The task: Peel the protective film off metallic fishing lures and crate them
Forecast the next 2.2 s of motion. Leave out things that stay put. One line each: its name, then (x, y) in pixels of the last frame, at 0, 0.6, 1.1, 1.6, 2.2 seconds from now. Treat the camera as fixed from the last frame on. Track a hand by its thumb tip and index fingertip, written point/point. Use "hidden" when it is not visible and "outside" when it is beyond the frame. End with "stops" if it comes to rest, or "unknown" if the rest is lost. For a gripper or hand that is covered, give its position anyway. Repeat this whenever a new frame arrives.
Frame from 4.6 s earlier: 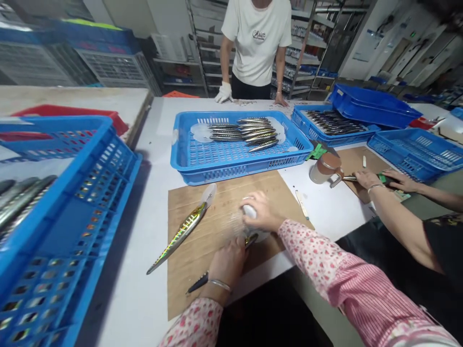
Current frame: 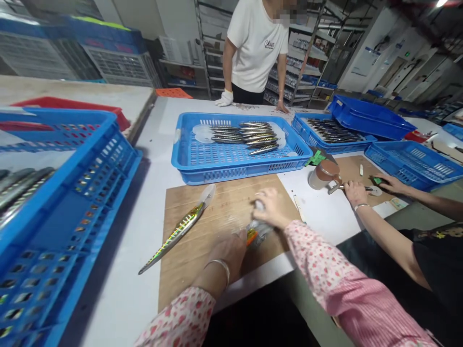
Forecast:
metallic fishing lure with orange belly: (250, 238) (244, 240) (240, 242) stops
white and green sponge block: (259, 206) (266, 205) (248, 206) (258, 211) (256, 212)
right hand: (258, 212)/(254, 203) (261, 209)/(258, 200) (245, 215)/(245, 204) (255, 211)/(255, 200) (253, 210)/(253, 200)

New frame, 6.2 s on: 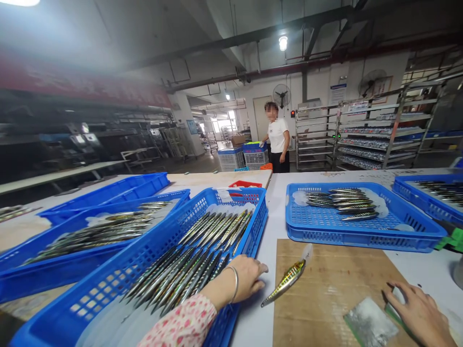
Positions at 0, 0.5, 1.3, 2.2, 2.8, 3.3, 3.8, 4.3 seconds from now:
left hand: (263, 286)/(265, 275) (264, 285)/(265, 276) (261, 285)/(264, 278) (260, 284)/(269, 270) (259, 285)/(270, 267) (260, 285)/(269, 268) (261, 284)/(268, 269) (277, 282)/(282, 269)

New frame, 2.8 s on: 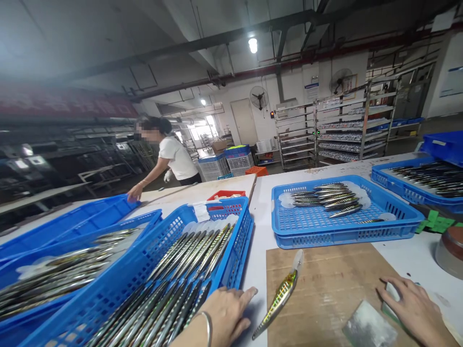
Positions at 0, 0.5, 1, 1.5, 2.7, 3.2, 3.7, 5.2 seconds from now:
yellow-green striped metallic fishing lure: (281, 296) (281, 296) (281, 296) (281, 296) (328, 306) (337, 295) (338, 291) (338, 289)
thin cream-handled scraper tool: hidden hidden hidden hidden (453, 305) (435, 290) (409, 304) (395, 307)
left hand: (245, 322)/(257, 294) (246, 322)/(257, 295) (247, 321)/(255, 296) (265, 314)/(271, 293) (335, 316)/(341, 303) (341, 296)/(351, 305) (347, 293)/(353, 305) (347, 293)/(353, 301)
right hand: (381, 286)/(383, 280) (382, 287)/(384, 280) (381, 286)/(383, 279) (386, 285)/(385, 277) (440, 286)/(439, 281) (451, 306)/(456, 309) (379, 302)/(388, 305) (380, 308)/(378, 308)

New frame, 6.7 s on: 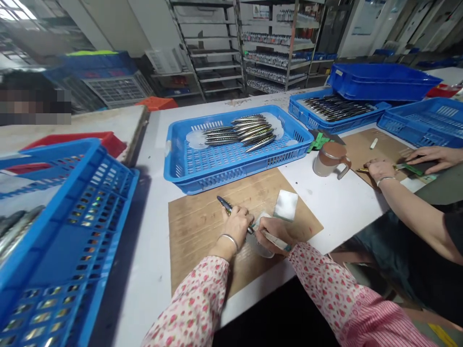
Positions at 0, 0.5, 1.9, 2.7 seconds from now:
thin cream-handled scraper tool: (276, 241) (279, 238) (278, 233) (277, 231)

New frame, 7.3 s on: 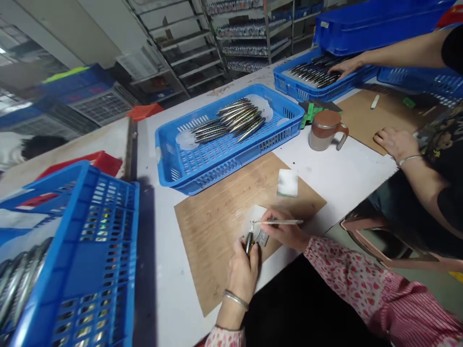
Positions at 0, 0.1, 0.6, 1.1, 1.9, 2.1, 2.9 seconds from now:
thin cream-handled scraper tool: (281, 222) (279, 232) (279, 247) stops
right hand: (262, 224)/(265, 226) (262, 230)/(267, 233) (263, 235)/(264, 238) (263, 234)/(266, 241) (262, 237)/(265, 239) stops

